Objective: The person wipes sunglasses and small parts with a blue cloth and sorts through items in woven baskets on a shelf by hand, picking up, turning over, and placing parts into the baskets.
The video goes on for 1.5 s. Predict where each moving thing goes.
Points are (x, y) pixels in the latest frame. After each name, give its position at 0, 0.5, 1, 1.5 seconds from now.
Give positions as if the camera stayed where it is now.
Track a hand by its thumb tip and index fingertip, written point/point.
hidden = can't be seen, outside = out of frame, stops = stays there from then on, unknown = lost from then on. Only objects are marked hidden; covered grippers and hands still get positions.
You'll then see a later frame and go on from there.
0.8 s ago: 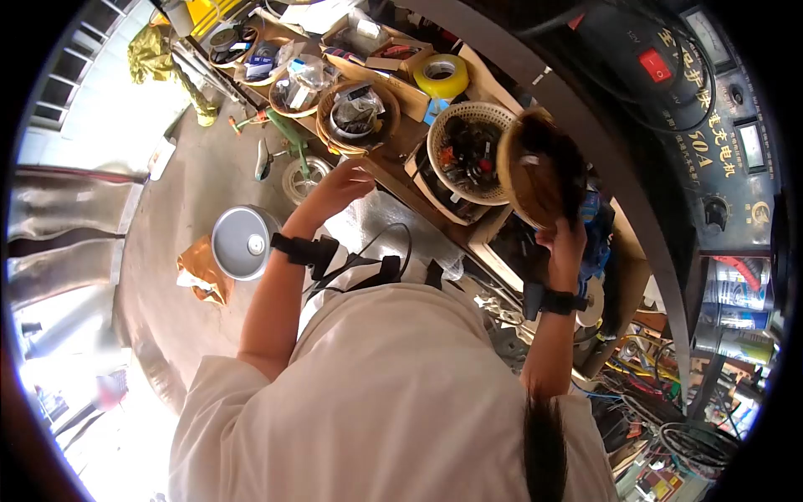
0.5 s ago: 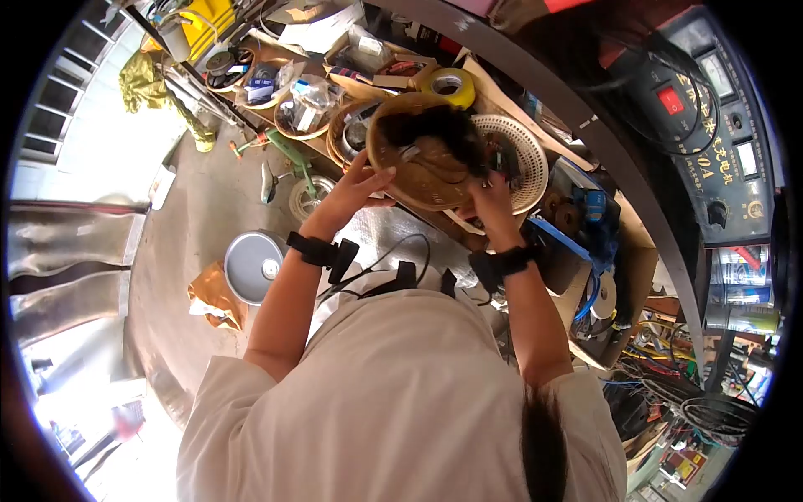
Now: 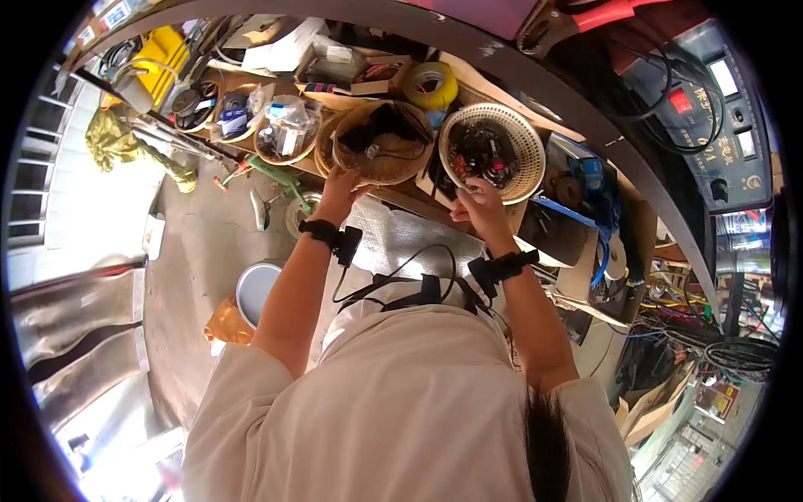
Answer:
brown woven basket with dark parts: (381, 142) (390, 140) (409, 139) (452, 146)
dark blue cloth: (595, 188) (595, 188) (589, 204) (583, 219)
left hand: (360, 175)/(358, 164) (364, 167)/(352, 159) (410, 178)/(398, 159) (517, 202)/(516, 168)
right hand: (461, 190)/(465, 182) (530, 193)/(528, 191) (604, 202)/(611, 199) (603, 217)/(608, 205)

